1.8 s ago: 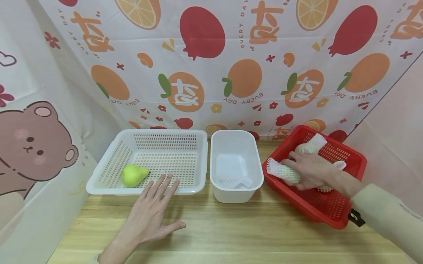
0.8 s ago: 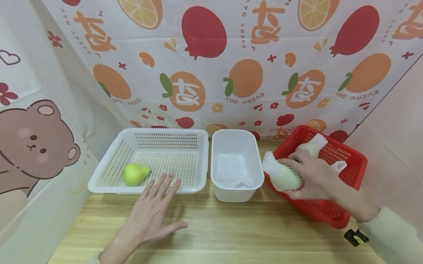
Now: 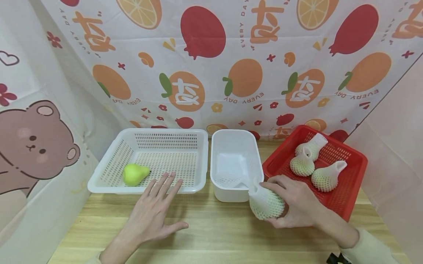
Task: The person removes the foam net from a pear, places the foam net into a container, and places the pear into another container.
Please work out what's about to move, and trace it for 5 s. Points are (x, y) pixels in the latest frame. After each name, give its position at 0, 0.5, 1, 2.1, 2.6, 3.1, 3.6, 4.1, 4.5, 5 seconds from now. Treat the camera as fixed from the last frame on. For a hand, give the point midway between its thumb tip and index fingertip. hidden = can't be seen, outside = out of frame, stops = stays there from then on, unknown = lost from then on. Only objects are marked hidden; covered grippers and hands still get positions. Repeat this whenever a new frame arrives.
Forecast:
green pear: (268, 204) (256, 219) (247, 227) (242, 231) (240, 229) (237, 224) (235, 221) (231, 220) (232, 218) (235, 216)
white foam net: (266, 202) (253, 216) (243, 224) (237, 228) (237, 226) (235, 221) (230, 219) (226, 219) (227, 218) (230, 216)
right hand: (253, 205) (241, 219) (230, 228) (226, 233) (225, 230) (223, 226) (220, 223) (217, 222) (221, 220) (227, 219)

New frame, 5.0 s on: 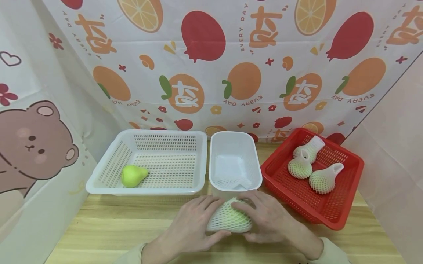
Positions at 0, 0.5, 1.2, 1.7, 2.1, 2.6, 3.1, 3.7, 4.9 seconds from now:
left hand: (216, 217) (218, 218) (218, 221) (223, 223) (220, 222) (218, 220) stops
right hand: (226, 220) (225, 223) (218, 227) (219, 229) (221, 228) (234, 219) (233, 219) (229, 220) (225, 219)

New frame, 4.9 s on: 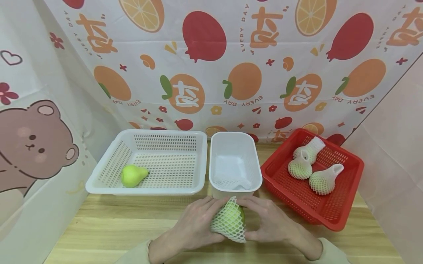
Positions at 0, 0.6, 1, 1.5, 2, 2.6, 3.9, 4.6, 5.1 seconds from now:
green pear: (231, 219) (233, 218) (242, 211) (261, 206) (272, 209) (271, 213) (241, 199) (200, 185) (175, 175)
white foam net: (228, 221) (230, 220) (230, 215) (225, 205) (230, 185) (240, 171) (234, 171) stops
left hand: (217, 218) (221, 218) (218, 214) (214, 205) (219, 186) (231, 171) (190, 183) (157, 192) (142, 197)
right hand: (225, 219) (226, 220) (235, 213) (253, 208) (265, 212) (263, 217) (234, 201) (191, 186) (164, 177)

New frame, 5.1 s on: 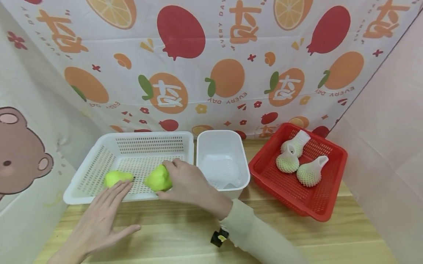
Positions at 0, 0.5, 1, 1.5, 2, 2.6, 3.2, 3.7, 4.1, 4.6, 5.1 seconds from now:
green pear: (160, 179) (145, 176) (147, 178) (150, 180) stops
left hand: (125, 205) (115, 204) (115, 205) (118, 203) (116, 204) (121, 205) (124, 207) (129, 207) (134, 207) (141, 207) (143, 208)
right hand: (148, 181) (135, 181) (137, 186) (142, 184) (139, 174) (150, 179) (185, 187) (223, 194) (250, 188) (275, 165) (280, 155)

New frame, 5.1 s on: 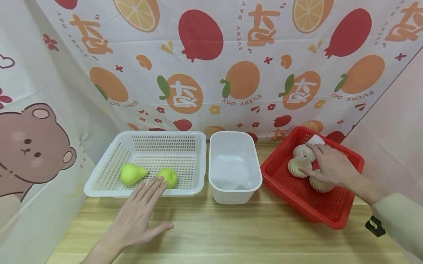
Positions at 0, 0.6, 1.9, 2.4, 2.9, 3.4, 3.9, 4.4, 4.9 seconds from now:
green pear in white foam net: (299, 166) (299, 166) (295, 165) (292, 165) (289, 163) (291, 165) (292, 164) (294, 161) (293, 165)
right hand: (293, 158) (295, 160) (287, 166) (283, 167) (280, 166) (283, 168) (286, 168) (289, 165) (284, 168)

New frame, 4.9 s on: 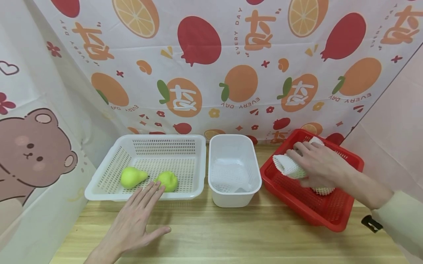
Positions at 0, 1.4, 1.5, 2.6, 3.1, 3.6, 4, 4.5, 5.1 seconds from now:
green pear in white foam net: (291, 166) (252, 220) (249, 223) (238, 234) (239, 234) (237, 228) (234, 225) (232, 222) (227, 225)
left hand: (156, 208) (160, 206) (160, 206) (163, 208) (164, 209) (171, 211) (181, 212) (195, 217) (213, 224)
right hand: (283, 170) (242, 221) (239, 226) (227, 236) (227, 235) (225, 231) (225, 227) stops

